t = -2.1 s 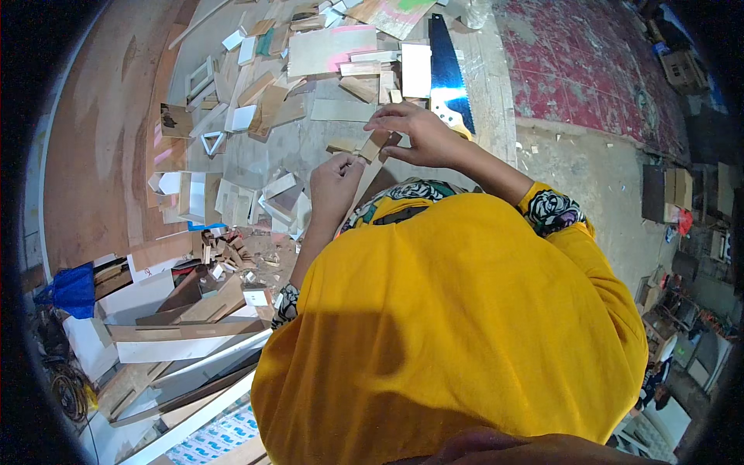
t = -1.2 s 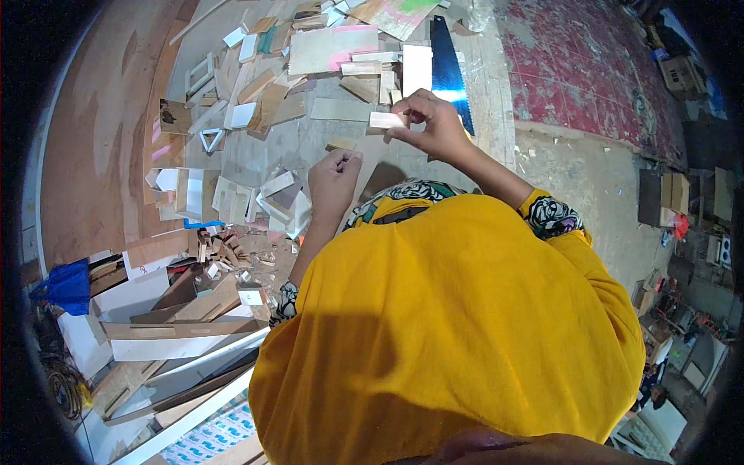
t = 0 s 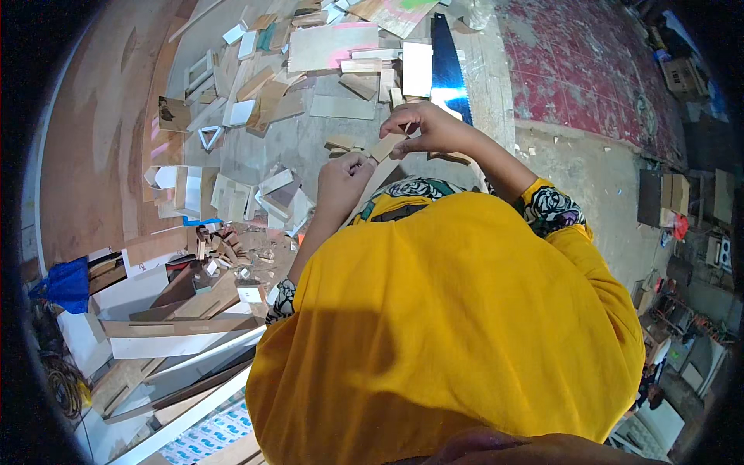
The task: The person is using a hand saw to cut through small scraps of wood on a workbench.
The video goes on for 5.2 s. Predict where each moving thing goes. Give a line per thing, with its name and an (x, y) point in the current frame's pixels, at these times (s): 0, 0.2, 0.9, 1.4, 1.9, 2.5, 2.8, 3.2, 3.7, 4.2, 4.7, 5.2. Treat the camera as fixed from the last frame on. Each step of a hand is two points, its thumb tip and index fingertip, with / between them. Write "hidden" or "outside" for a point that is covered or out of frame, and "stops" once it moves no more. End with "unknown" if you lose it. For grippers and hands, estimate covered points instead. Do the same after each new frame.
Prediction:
long white-faced plywood strip: (371, 186) (373, 186) (378, 186) (375, 186) (377, 186) (379, 184) (380, 183) (367, 181) (340, 174) (351, 177) (345, 164) (325, 168)
small tan wood block: (387, 145) (390, 147) (391, 152) (387, 147) (390, 149) (393, 149) (393, 148) (380, 140) (358, 122) (369, 124) (376, 110) (370, 114)
left hand: (371, 165)/(368, 166) (373, 167)/(371, 167) (374, 169)/(372, 171) (371, 167)/(370, 170) (373, 168)/(370, 170) (372, 170)/(370, 167) (372, 170)/(369, 166) (363, 159)/(359, 160) (343, 144)/(345, 147) (349, 162)/(347, 166) (340, 157)/(344, 162) (323, 146)/(333, 153)
right hand: (398, 158)/(385, 138) (400, 160)/(386, 142) (401, 163)/(386, 145) (408, 159)/(383, 126) (406, 152)/(390, 139) (408, 155)/(389, 138) (404, 150)/(387, 133) (386, 138)/(377, 129) (368, 128)/(357, 114) (379, 132)/(371, 120) (390, 98)/(390, 74) (414, 50)/(411, 44)

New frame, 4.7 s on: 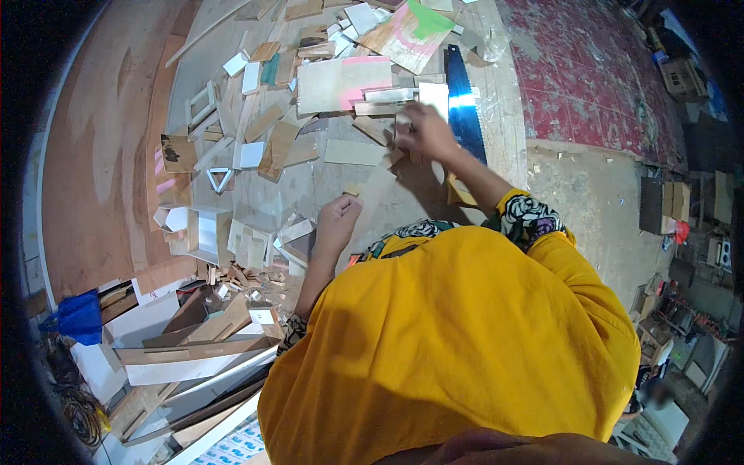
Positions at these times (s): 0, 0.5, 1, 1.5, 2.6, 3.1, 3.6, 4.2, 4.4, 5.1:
long white-faced plywood strip: (364, 212) (345, 220) (343, 209) (339, 226) (320, 249) (332, 249) (348, 241) (352, 203) (357, 197) (341, 198)
white rectangular board: (434, 99) (421, 103) (414, 131) (409, 119) (419, 156) (414, 141) (421, 161) stops
left hand: (359, 205)/(362, 208) (343, 197)/(353, 203) (342, 174)/(358, 184) (326, 185)/(355, 192) (301, 205)/(335, 205) (314, 212)/(343, 207) (341, 206)/(365, 212) (346, 229)/(340, 220) (355, 219)/(338, 194) (347, 229)/(328, 198)
right hand: (405, 137)/(405, 111) (429, 87)/(425, 78) (427, 101)/(424, 94) (426, 107)/(424, 97) (427, 133)/(424, 129) (425, 121)/(421, 117) (367, 174)/(357, 162) (419, 96)/(416, 102) (412, 100)/(408, 106) (430, 164)/(426, 124)

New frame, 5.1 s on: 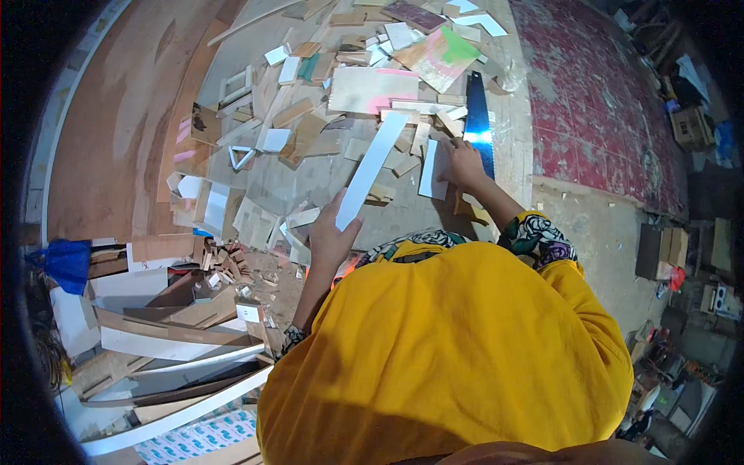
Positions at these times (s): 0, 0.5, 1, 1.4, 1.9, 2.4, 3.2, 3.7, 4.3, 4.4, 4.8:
long white-faced plywood strip: (357, 192) (357, 191) (361, 197) (358, 190) (355, 181) (249, 93) (379, 152) (385, 155) (393, 158) (394, 156) (397, 154)
white rectangular board: (435, 170) (413, 131) (405, 139) (397, 144) (395, 144) (411, 132) stops
left hand: (357, 222)/(344, 189) (359, 223)/(343, 191) (362, 227)/(345, 192) (366, 217)/(344, 185) (365, 208)/(343, 176) (287, 101)/(255, 93) (321, 146)/(327, 143) (334, 149)/(338, 147) (347, 154)/(350, 154) (340, 151)/(343, 152) (336, 145)/(342, 147)
right hand: (442, 179)/(444, 141) (428, 117)/(428, 107) (409, 124)/(405, 127) (400, 126)/(395, 130) (394, 133)/(388, 131) (359, 194)/(344, 151) (455, 178)/(455, 172) (439, 174)/(441, 173) (431, 166)/(432, 166) (433, 164)/(434, 163) (430, 163)/(432, 159)

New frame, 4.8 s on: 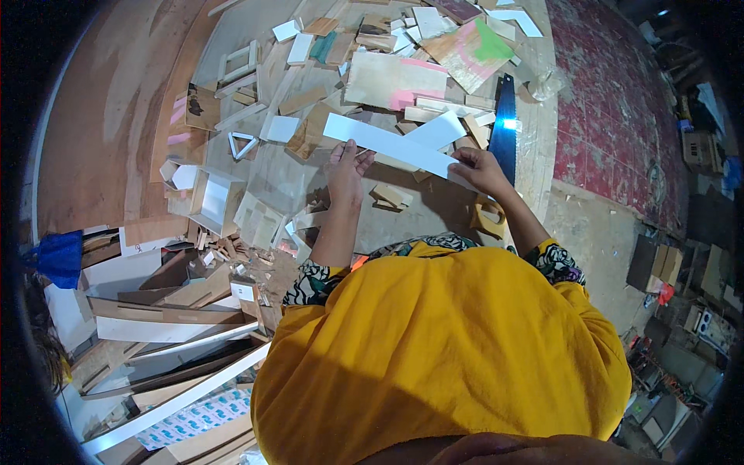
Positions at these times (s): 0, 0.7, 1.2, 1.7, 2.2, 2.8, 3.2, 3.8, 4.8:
long white-faced plywood strip: (416, 155) (397, 166) (379, 160) (384, 164) (375, 168) (255, 195) (222, 184) (222, 185) (228, 183)
left hand: (351, 140)/(356, 141) (350, 155)/(354, 153) (343, 150)/(347, 151) (336, 151)/(340, 147) (331, 158)/(332, 152) (281, 223)/(245, 216) (262, 263)/(236, 258) (258, 260)/(236, 254) (260, 254)/(245, 247)
right hand: (450, 168)/(451, 162) (433, 183)/(429, 168) (424, 185)/(418, 168) (426, 195)/(421, 172) (435, 207)/(427, 189) (304, 205)/(285, 188) (252, 190)/(239, 177) (249, 189)/(240, 179) (261, 189)/(250, 176)

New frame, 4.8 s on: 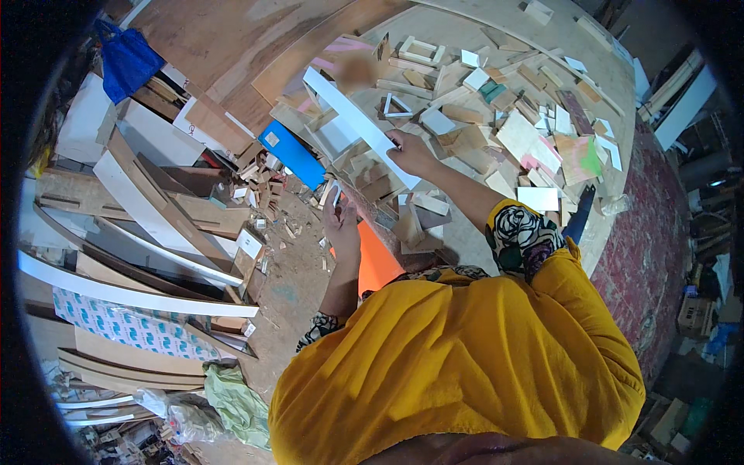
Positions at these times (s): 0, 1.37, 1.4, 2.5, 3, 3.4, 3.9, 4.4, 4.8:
hand saw with yellow handle: (578, 220) (578, 220) (578, 220) (578, 220) (578, 220) (574, 238) (575, 243) (599, 329) (592, 358)
long white-faced plywood strip: (363, 127) (359, 132) (360, 131) (356, 130) (384, 126) (506, 192) (513, 238) (525, 271) (534, 277)
left hand: (350, 204)/(335, 189) (334, 126)/(319, 117) (335, 120)/(319, 113) (335, 95)/(325, 104) (402, 95)/(388, 65) (506, 199)/(531, 169) (528, 250)/(554, 229) (538, 294)/(558, 289) (542, 303)/(555, 302)
right hand: (389, 152)/(384, 136) (383, 163)/(382, 144) (384, 163)/(382, 144) (383, 166)/(379, 147) (426, 185)/(423, 161) (541, 268)/(550, 256) (529, 274)/(538, 266) (561, 359)/(562, 360) (544, 385)/(542, 386)

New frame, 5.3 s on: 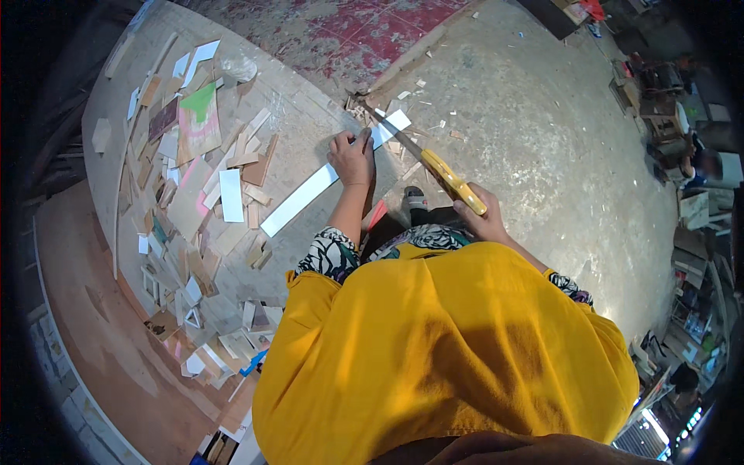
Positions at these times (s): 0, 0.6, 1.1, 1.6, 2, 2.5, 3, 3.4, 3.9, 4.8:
hand saw with yellow handle: (416, 151) (397, 173) (389, 152) (380, 131) (378, 127) (385, 128) (381, 125) (379, 121) (380, 117) (369, 108)
long white-faced plywood strip: (330, 173) (333, 167) (337, 164) (339, 164) (340, 164) (341, 162) (342, 161) stops
left hand: (371, 143)/(369, 134) (378, 144)/(371, 130) (377, 137)/(370, 127) (381, 138)/(371, 125) (381, 137)/(372, 123) (383, 135)/(373, 122) (384, 134)/(373, 121) stops
right hand: (457, 206)/(459, 204) (438, 218)/(448, 217) (438, 202)/(451, 204) (438, 185)/(445, 187) (441, 183)/(449, 185) (448, 183)/(460, 187) (445, 180)/(460, 182) (440, 171)/(452, 175) (442, 170)/(451, 169) (432, 163)/(445, 163)

